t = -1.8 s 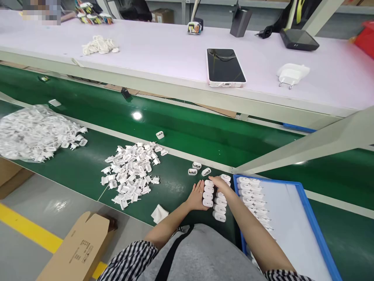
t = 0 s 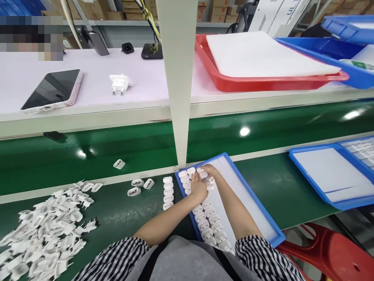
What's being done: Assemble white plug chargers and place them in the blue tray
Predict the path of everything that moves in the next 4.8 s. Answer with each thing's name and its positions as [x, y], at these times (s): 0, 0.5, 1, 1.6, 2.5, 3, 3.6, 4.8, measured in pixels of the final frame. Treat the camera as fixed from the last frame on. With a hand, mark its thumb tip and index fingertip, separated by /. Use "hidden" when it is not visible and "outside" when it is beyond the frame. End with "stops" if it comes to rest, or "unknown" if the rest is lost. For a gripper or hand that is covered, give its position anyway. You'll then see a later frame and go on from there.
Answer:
stack of white chargers: [168, 204] [168, 204] [168, 204] [168, 204] [168, 204] [169, 213] [210, 203] [213, 194]
white charger shell: [119, 164] [119, 164] [119, 164] [145, 158] [138, 196] [133, 220] stops
left hand: [206, 190]/[204, 181] [199, 175]/[206, 166] [199, 175]/[205, 169] [146, 162]/[138, 155] [136, 224]/[142, 211] [171, 231]/[163, 201] [209, 219]/[201, 190] [171, 209]/[159, 184]
right hand: [198, 166]/[200, 168] [212, 190]/[210, 175] [206, 191]/[205, 176] [207, 184]/[202, 175] [209, 182]/[202, 172] [176, 224]/[170, 207] [215, 220]/[209, 191] [172, 187]/[173, 181]

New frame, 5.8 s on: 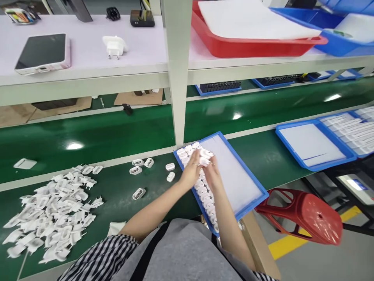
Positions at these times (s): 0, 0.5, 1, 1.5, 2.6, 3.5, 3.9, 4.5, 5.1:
stack of white chargers: [205, 157] [220, 181] [218, 180] [217, 180] [217, 177] stops
pair of white chargers: [171, 172] [171, 172] [172, 172] [177, 169] [183, 195] [226, 192] [226, 193] [198, 191] [198, 191]
white charger shell: [25, 164] [25, 164] [25, 164] [25, 164] [25, 164] [25, 164] [25, 164] [25, 164] [84, 145]
left hand: [201, 165]/[199, 149] [214, 181]/[217, 177] [175, 181]/[165, 163] [181, 178]/[177, 161] [177, 197]/[184, 189] [189, 219]/[191, 217] [152, 208]/[153, 203] [136, 190]/[128, 176] [126, 191]/[124, 178]
right hand: [207, 161]/[210, 151] [218, 183]/[217, 172] [218, 183]/[215, 173] [222, 184]/[216, 176] [187, 205]/[183, 185] [224, 196]/[222, 182] [229, 196]/[227, 181] [152, 170]/[149, 156] [123, 147]/[117, 146]

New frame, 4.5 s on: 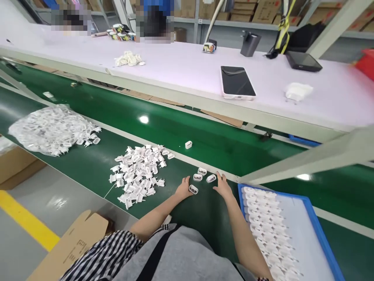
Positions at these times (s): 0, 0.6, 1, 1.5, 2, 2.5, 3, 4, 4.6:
white charger shell: [193, 189] [193, 189] [193, 189] [193, 189] [193, 189] [193, 189] [193, 189] [209, 204] hidden
white charger shell: [188, 144] [193, 144] [215, 184] [194, 193] [193, 186] [195, 187] [189, 194] [189, 198] [189, 198]
white two-pin plug cap: hidden hidden [164, 162] [194, 193] [194, 187] [196, 187] [189, 194] hidden hidden
white two-pin plug cap: hidden hidden hidden hidden [169, 144] [169, 144] [180, 143] [206, 203] hidden
left hand: [193, 194]/[191, 176] [185, 189]/[187, 177] [165, 166]/[166, 162] [192, 187]/[197, 192] [192, 191]/[195, 182] [194, 190]/[193, 189] [184, 154]/[185, 149] [206, 205]/[208, 199] [208, 205]/[208, 203]
right hand: [214, 187]/[216, 172] [198, 149]/[193, 146] [215, 187]/[217, 183] [197, 198]/[195, 188] [197, 188]/[194, 183] [197, 188]/[195, 185] [192, 200]/[191, 193] [210, 206]/[207, 199] [212, 204]/[211, 204]

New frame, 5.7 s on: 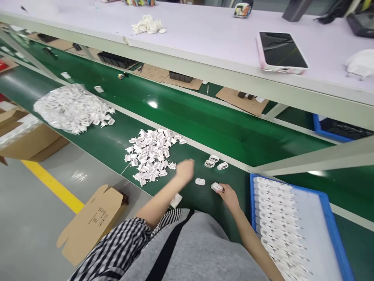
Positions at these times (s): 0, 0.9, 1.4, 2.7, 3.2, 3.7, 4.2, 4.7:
white charger shell: [209, 164] [209, 164] [209, 164] [208, 164] [208, 171] [208, 176] [208, 181] [210, 180]
white two-pin plug cap: hidden [223, 169] [238, 178] [208, 162] [209, 170] [208, 175] [208, 180] hidden
left hand: [192, 171]/[195, 172] [214, 170]/[217, 165] [222, 188]/[221, 184] [207, 166]/[210, 161] [207, 173]/[208, 168] [206, 176]/[206, 177] [167, 152]/[169, 151] [202, 165]/[206, 162]
right hand: [218, 190]/[217, 186] [226, 167]/[224, 167] [239, 177]/[239, 179] [210, 164]/[209, 162] [210, 172]/[208, 168] [211, 175]/[210, 177] [212, 185]/[211, 179] [208, 170]/[206, 160]

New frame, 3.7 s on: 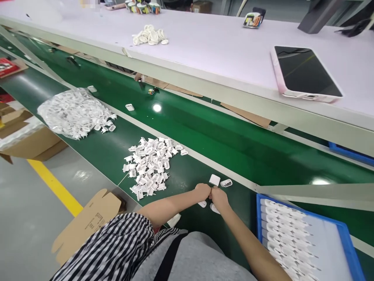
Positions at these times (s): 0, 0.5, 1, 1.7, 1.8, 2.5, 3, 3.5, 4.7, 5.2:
white charger shell: [214, 180] [214, 180] [215, 183] [223, 186] [219, 188] [216, 189] [216, 189] [213, 187] [212, 187] [213, 190]
white two-pin plug cap: hidden hidden [206, 182] [214, 188] [216, 187] [215, 188] stops
left hand: [207, 193]/[208, 194] [167, 165]/[169, 163] [203, 183]/[207, 179] [214, 185]/[216, 185] [214, 189]/[216, 185] [212, 192]/[211, 188] [212, 192]/[211, 188] [209, 189]/[208, 186] [208, 189]/[208, 186] [208, 190]/[208, 190]
right hand: [213, 193]/[211, 194] [214, 205]/[213, 197] [210, 189]/[208, 177] [223, 187]/[222, 184] [220, 188]/[219, 185] [217, 191]/[215, 188] [216, 191]/[213, 186] stops

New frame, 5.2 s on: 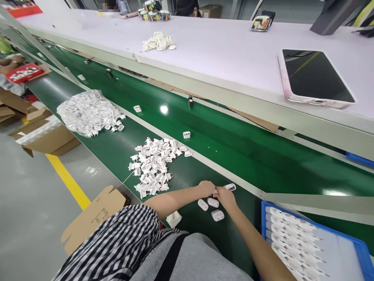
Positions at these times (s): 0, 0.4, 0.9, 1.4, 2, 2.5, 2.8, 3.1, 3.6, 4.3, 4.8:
white charger shell: [230, 187] [230, 187] [229, 186] [243, 195] [237, 197] [231, 187] [230, 186] [233, 189] [230, 192] [233, 197] [233, 196]
white two-pin plug cap: [188, 154] [188, 153] [199, 159] [231, 187] [232, 192] [232, 186] [230, 186] [232, 188] [230, 192] [234, 196] [233, 196]
left hand: [210, 194]/[210, 193] [185, 156]/[187, 154] [196, 160]/[200, 158] [232, 186]/[234, 182] [235, 194]/[242, 190] [231, 192]/[232, 181] [231, 193]/[228, 188] [232, 192]/[230, 190] [230, 195]/[231, 191] [232, 199]/[235, 194] [229, 198]/[229, 196]
right hand: [216, 193]/[213, 190] [218, 198]/[214, 191] [222, 190]/[222, 177] [241, 196]/[245, 187] [245, 201]/[243, 195] [235, 194]/[236, 190] [232, 192]/[232, 187] [234, 191]/[239, 188] [231, 198]/[233, 193] [235, 200]/[235, 195] [237, 200]/[233, 198]

